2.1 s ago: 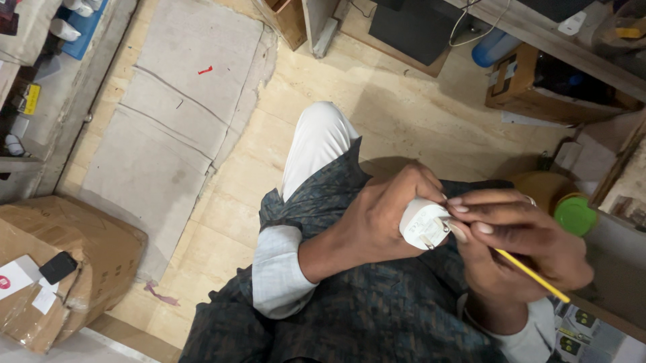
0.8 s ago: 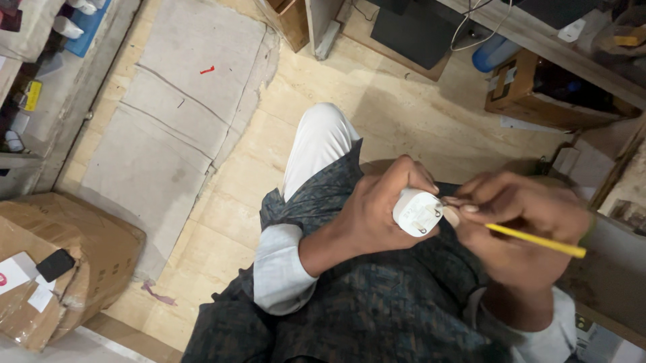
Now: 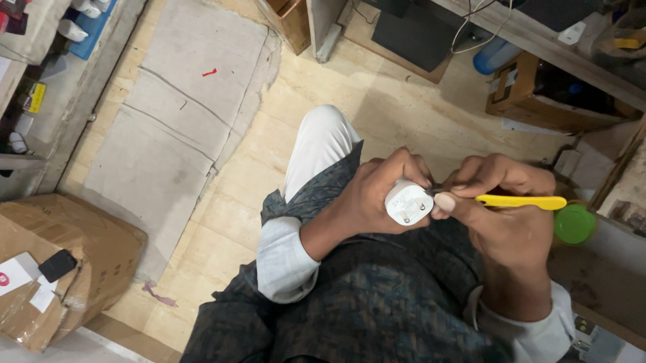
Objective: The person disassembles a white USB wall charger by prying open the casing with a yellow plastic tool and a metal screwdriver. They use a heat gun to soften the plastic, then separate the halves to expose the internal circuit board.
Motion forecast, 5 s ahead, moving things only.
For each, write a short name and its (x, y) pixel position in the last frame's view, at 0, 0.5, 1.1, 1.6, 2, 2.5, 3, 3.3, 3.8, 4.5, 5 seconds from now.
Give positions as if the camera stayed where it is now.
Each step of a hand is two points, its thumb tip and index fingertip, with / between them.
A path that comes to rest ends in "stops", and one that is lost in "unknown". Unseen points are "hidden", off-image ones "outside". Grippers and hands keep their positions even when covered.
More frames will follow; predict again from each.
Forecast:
white USB wall charger: (409, 203) (405, 200) (394, 203) (385, 203) (394, 201) (402, 197) (422, 192) (460, 213) (632, 223) outside outside
yellow-handled blade tool: (503, 201) (498, 191) outside outside stops
left hand: (436, 215)/(422, 179) (434, 214)/(418, 180) (426, 206)/(416, 185) (414, 212)/(408, 192) (421, 216)/(418, 193) (428, 212)/(427, 191) (444, 215)/(445, 187) (484, 242)/(483, 201) (640, 263)/outside outside unknown
right hand: (442, 201)/(460, 203) (437, 193)/(457, 192) outside outside outside outside outside outside outside outside unknown

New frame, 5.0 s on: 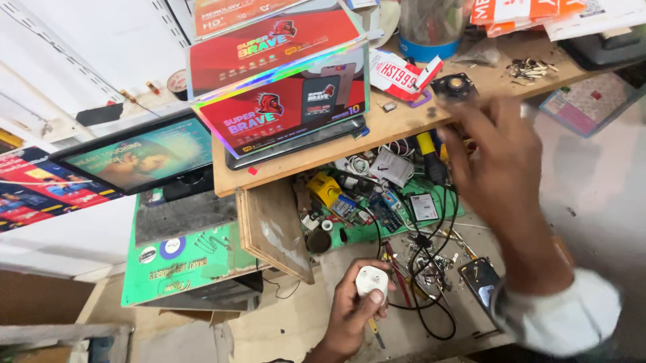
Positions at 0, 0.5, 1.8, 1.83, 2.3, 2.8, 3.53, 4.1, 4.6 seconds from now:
white USB wall charger: (371, 282) (381, 273) (346, 327) (344, 328) (323, 346) (328, 348) outside outside (360, 355)
red and white packet: (402, 77) (396, 35) hidden hidden hidden hidden hidden hidden hidden
left hand: (380, 291)/(384, 266) (401, 284)/(394, 259) (364, 337)/(358, 311) (361, 339)/(355, 313) (339, 354)/(334, 326) (344, 359)/(340, 329) outside outside (375, 362)/(374, 350)
right hand: (442, 129)/(444, 104) (429, 27)/(431, 29) (391, 104)/(387, 86) (394, 111)/(388, 88) (410, 112)/(396, 117) (472, 47)/(462, 41) (387, 249)/(386, 244) (380, 243)/(383, 238) (405, 145)/(411, 146)

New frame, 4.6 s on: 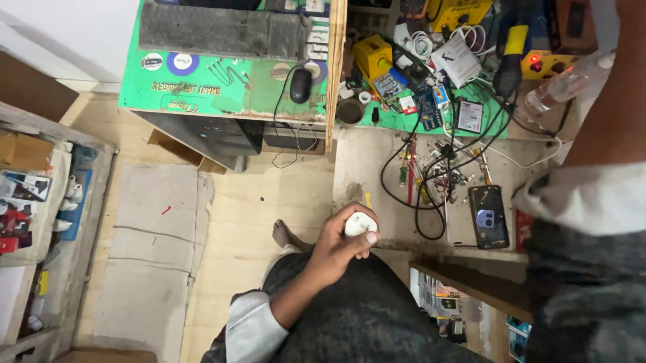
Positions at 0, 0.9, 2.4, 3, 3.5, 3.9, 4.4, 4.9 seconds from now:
white USB wall charger: (360, 226) (295, 203) (271, 272) (273, 272) (270, 270) (268, 264) (272, 266) (266, 258)
slim metal prying tool: hidden (401, 202) (328, 263) (312, 287) (300, 289) (287, 295) (303, 272) (289, 285)
left hand: (374, 234)/(373, 226) (301, 219)/(305, 192) (281, 277)/(269, 268) (281, 268)/(266, 266) (276, 267)/(263, 262) (276, 263)/(260, 255) (279, 264)/(264, 257) (275, 259)/(259, 251)
right hand: (540, 5)/(542, 11) (397, 202)/(393, 193) (321, 264)/(328, 259) (292, 278)/(299, 278) (281, 283)/(285, 282) (274, 282)/(272, 284) (287, 275)/(287, 270) (273, 273)/(276, 276)

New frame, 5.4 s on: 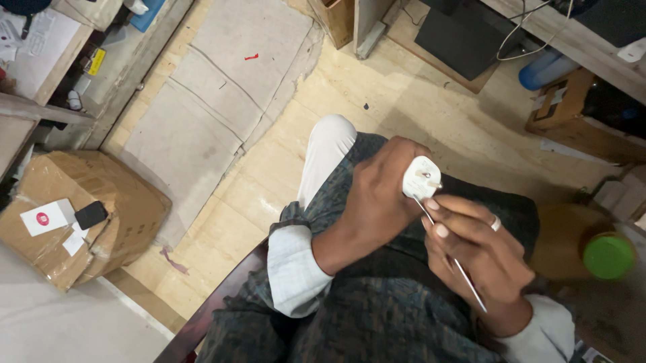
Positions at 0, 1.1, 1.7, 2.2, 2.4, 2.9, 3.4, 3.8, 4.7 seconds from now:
white USB wall charger: (422, 177) (416, 165) (420, 155) (435, 158) (431, 161) (419, 151) (412, 156) (408, 159) (386, 158)
slim metal prying tool: (451, 255) (444, 239) (433, 221) (502, 223) (508, 220) (452, 225) (443, 226) (462, 230) (422, 216)
left hand: (431, 185)/(424, 156) (422, 175)/(417, 148) (425, 162)/(419, 138) (446, 169)/(434, 139) (435, 170)/(430, 140) (427, 165)/(418, 130) (425, 173)/(411, 136) (412, 177)/(403, 140) (381, 164)/(384, 146)
right hand: (423, 214)/(438, 221) (424, 201)/(432, 207) (424, 180)/(432, 193) (451, 190)/(470, 196) (451, 188)/(473, 191) (430, 179)/(442, 188) (427, 183)/(440, 191) (428, 188)/(440, 192) (402, 183)/(409, 189)

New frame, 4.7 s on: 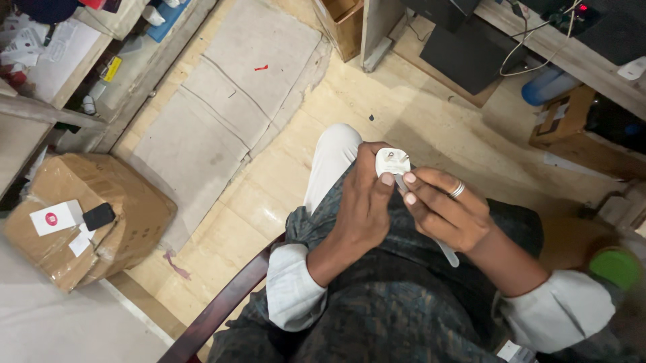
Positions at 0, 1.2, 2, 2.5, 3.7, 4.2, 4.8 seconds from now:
white USB wall charger: (393, 163) (405, 179) (399, 176) (394, 168) (416, 184) (419, 189) (402, 172)
slim metal prying tool: (427, 221) (486, 226) (469, 220) (425, 225) (515, 257) (524, 239) (448, 229)
left hand: (389, 169)/(391, 153) (400, 183)/(404, 163) (400, 180)/(398, 161) (394, 173)/(392, 154) (415, 198)/(413, 157) (421, 202)/(418, 166) (404, 176)/(401, 155)
right hand: (408, 189)/(415, 194) (430, 201)/(453, 205) (423, 194)/(441, 199) (414, 185)/(422, 200) (450, 220)/(476, 226) (450, 209)/(472, 222) (419, 187)/(434, 197)

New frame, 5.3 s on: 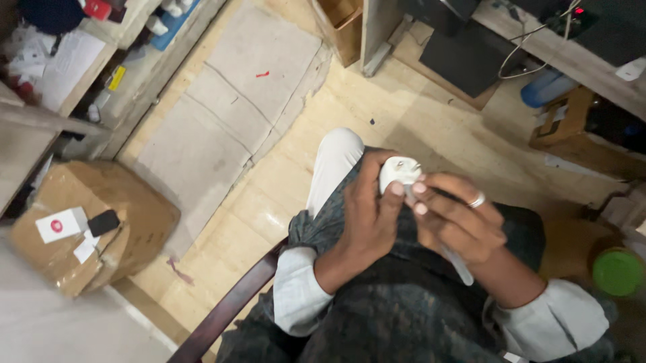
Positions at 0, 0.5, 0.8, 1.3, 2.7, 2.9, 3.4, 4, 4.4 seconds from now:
white USB wall charger: (400, 174) (406, 182) (410, 184) (417, 196) (422, 200) (423, 200) (416, 206) (425, 195) (435, 198)
slim metal prying tool: (438, 236) (493, 230) (526, 238) (517, 250) (518, 233) (519, 234) (512, 220) (469, 266) (478, 265)
left hand: (400, 175)/(400, 160) (411, 188)/(408, 168) (413, 188)/(409, 165) (427, 207)/(416, 176) (425, 194)/(445, 180) (427, 199)/(441, 181) (430, 222)/(427, 189) (441, 211)/(440, 174) (457, 216)/(449, 176)
right hand: (415, 189)/(424, 201) (438, 199)/(452, 206) (458, 203)/(480, 211) (442, 215)/(462, 220) (453, 200)/(477, 216) (449, 201)/(472, 214) (443, 214)/(460, 220) (435, 218)/(449, 220) (444, 213)/(461, 224)

